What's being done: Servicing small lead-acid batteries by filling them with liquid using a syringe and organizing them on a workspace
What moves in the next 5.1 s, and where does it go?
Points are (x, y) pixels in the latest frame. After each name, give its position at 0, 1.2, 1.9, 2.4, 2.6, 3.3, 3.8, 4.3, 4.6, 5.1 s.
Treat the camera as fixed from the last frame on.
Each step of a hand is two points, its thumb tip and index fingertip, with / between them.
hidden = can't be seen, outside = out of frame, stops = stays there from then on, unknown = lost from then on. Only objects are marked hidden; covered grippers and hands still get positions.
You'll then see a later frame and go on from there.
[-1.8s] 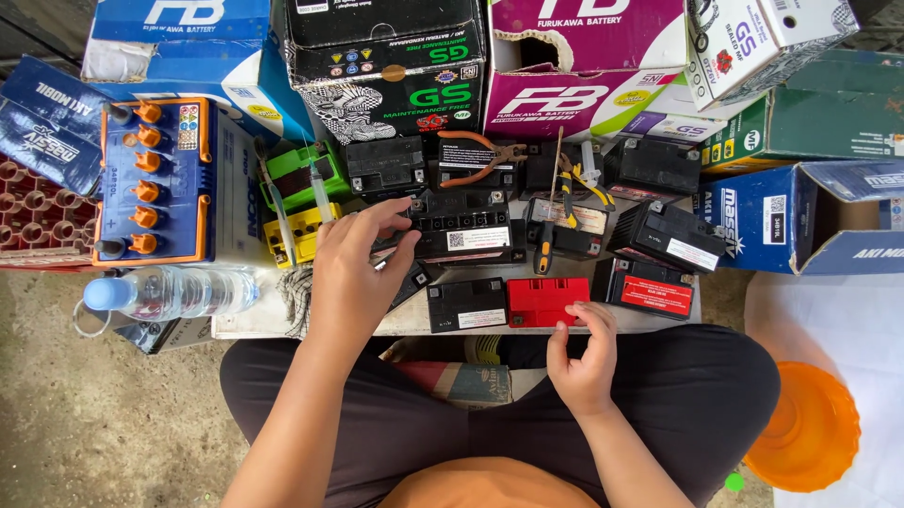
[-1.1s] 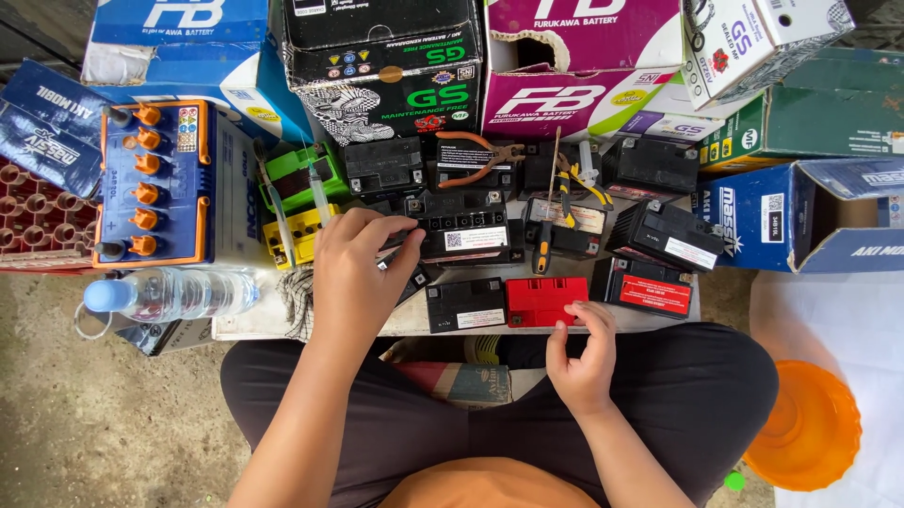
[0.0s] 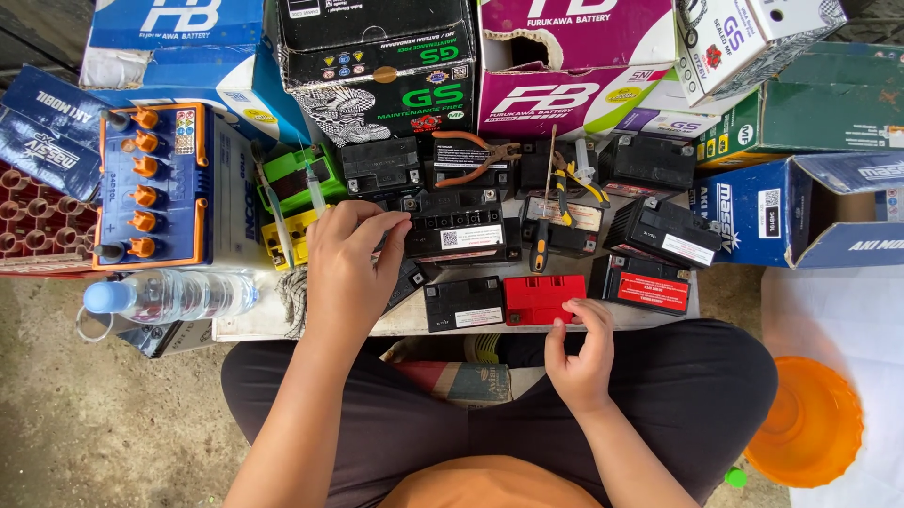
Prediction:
left hand: (405, 222)/(404, 220) (405, 233)/(407, 224) (401, 228)/(404, 225) (404, 226)/(406, 222) (404, 224)/(407, 223) (403, 223)/(403, 219) (404, 224)/(403, 223) (402, 223)/(401, 214) (407, 221)/(394, 187) (405, 216)/(401, 183)
right hand: (561, 317)/(569, 305) (563, 315)/(570, 303) (563, 314)/(570, 301) (560, 292)/(574, 273) (531, 243)/(535, 210) (456, 170)/(463, 156) stops

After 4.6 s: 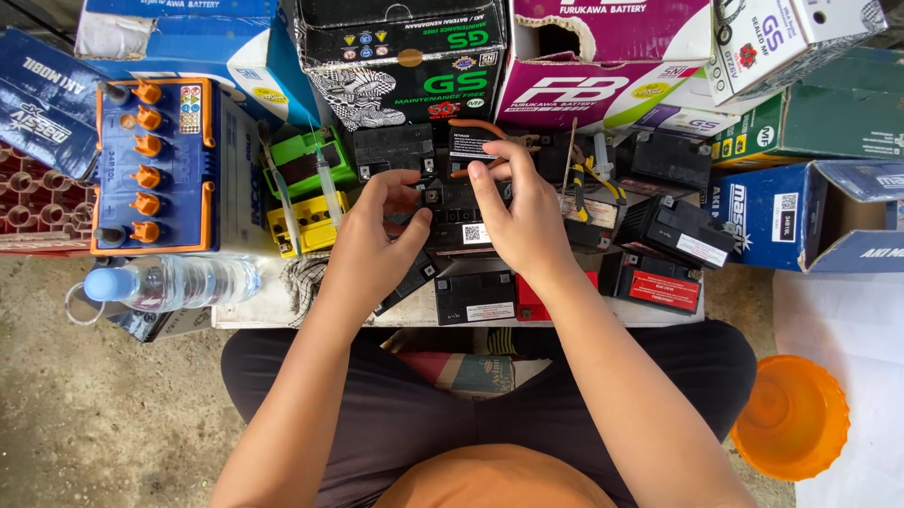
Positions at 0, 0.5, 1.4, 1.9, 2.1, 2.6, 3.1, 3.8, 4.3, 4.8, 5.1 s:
left hand: (428, 216)/(415, 179) (426, 210)/(421, 175) (360, 202)/(352, 174) (369, 225)/(369, 199) (372, 224)/(370, 199) (371, 223)/(369, 193) (414, 230)/(420, 196) (452, 230)/(466, 219) (439, 233)/(451, 224) (434, 228)/(447, 219) (421, 214)/(431, 202)

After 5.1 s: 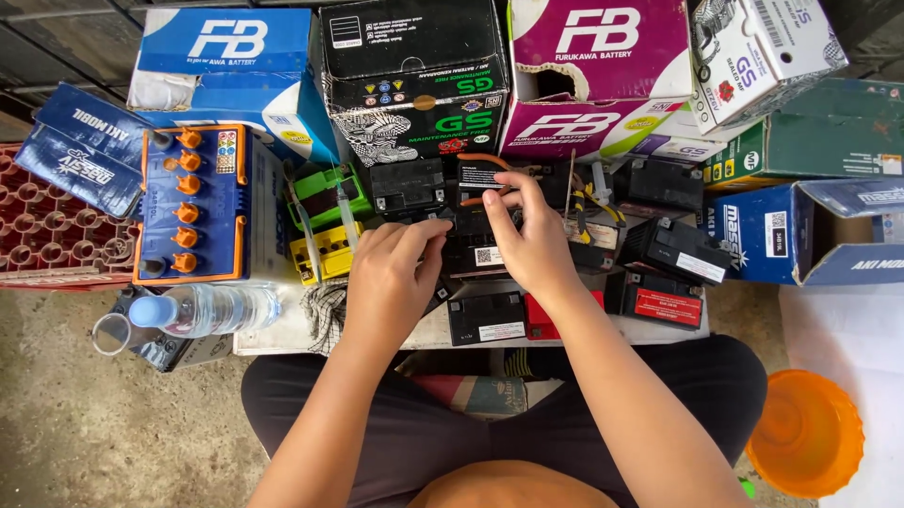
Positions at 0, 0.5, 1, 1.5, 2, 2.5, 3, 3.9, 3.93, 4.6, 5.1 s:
left hand: (436, 239)/(446, 228) (458, 240)/(466, 234) (460, 242)/(468, 236) (462, 241)/(476, 231) (464, 243)/(478, 222) (466, 243)/(477, 232) (466, 241)/(476, 228) (467, 239)/(479, 227) (467, 239)/(479, 226) (461, 237)/(468, 213) (457, 245)/(460, 235)

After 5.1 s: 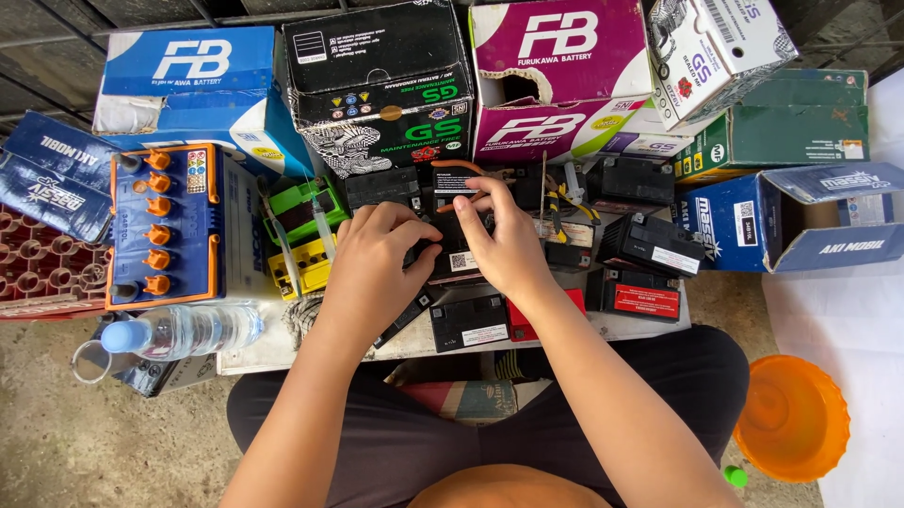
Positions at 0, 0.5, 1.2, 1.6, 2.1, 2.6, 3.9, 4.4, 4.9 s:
left hand: (431, 253)/(432, 243) (437, 247)/(433, 242) (439, 249)/(437, 243) (433, 249)/(432, 246) (439, 252)/(437, 249) (448, 262)/(444, 250) (334, 250)/(339, 230) (362, 259)/(373, 240) (365, 251)/(372, 241)

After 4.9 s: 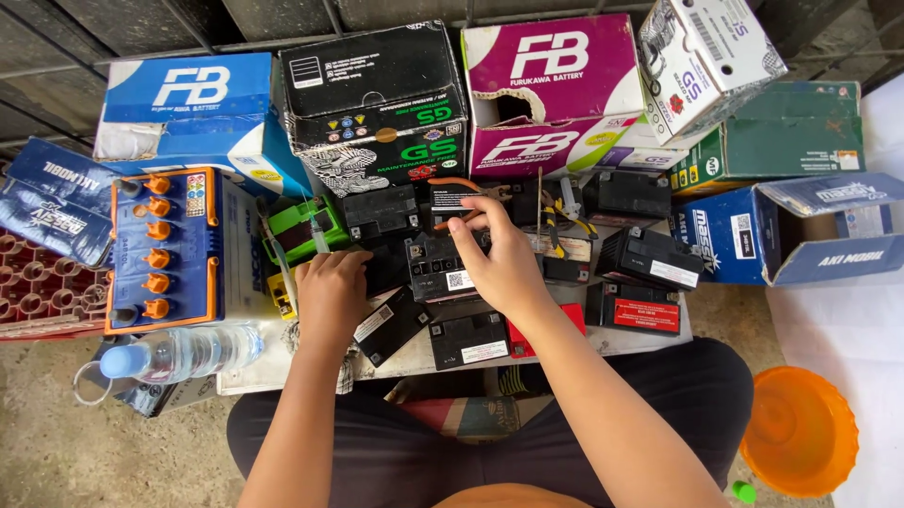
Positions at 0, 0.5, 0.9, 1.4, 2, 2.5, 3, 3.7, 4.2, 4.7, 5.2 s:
left hand: (362, 268)/(368, 259) (339, 259)/(349, 243) (372, 262)/(377, 248) (459, 277)/(465, 266) (460, 266)/(464, 258) (466, 270)/(462, 258) (467, 272)/(461, 260) (470, 273)/(462, 255) (474, 291)/(438, 237) (469, 299)/(429, 249) (466, 298)/(425, 241)
right hand: (451, 225)/(462, 205) (450, 224)/(460, 207) (450, 225)/(460, 208) (467, 216)/(461, 204) (463, 218)/(459, 203) (462, 220)/(459, 205) (457, 219)/(458, 206) (495, 209)/(477, 197) (489, 269)/(477, 252) (472, 272)/(464, 258) (466, 263)/(473, 257)

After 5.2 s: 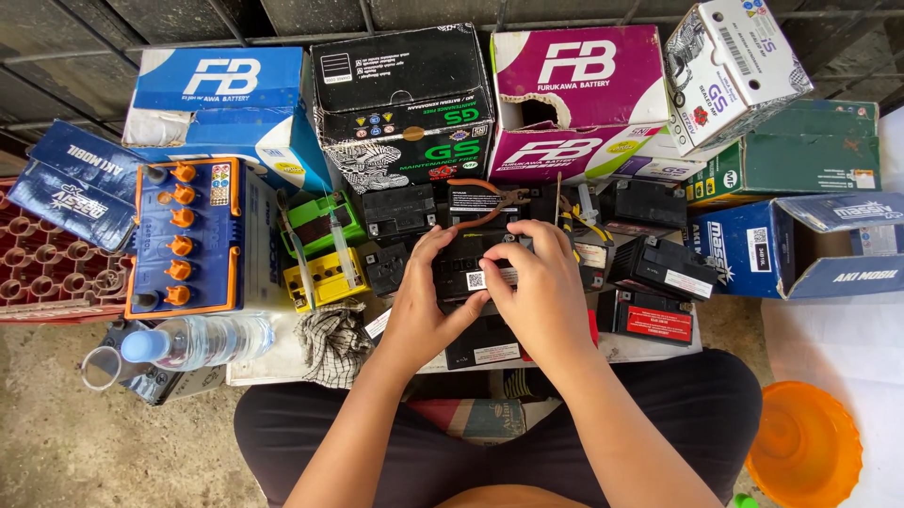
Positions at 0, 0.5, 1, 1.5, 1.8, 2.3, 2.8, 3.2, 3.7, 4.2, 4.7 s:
left hand: (486, 297)/(449, 238) (485, 298)/(452, 239) (482, 297)/(453, 240) (480, 301)/(450, 242) (478, 302)/(449, 242) (484, 299)/(450, 241) (486, 300)/(450, 239) (487, 296)/(451, 237) (485, 296)/(450, 238) (487, 295)/(451, 235) (468, 308)/(431, 249)
right hand: (486, 262)/(494, 257) (475, 265)/(480, 261) (468, 268)/(474, 264) (468, 271)/(472, 266) (468, 268)/(475, 264) (473, 265)/(481, 228) (474, 262)/(485, 220) (469, 263)/(482, 217) (472, 259)/(483, 217) (468, 260)/(483, 215) (504, 242)/(493, 218)

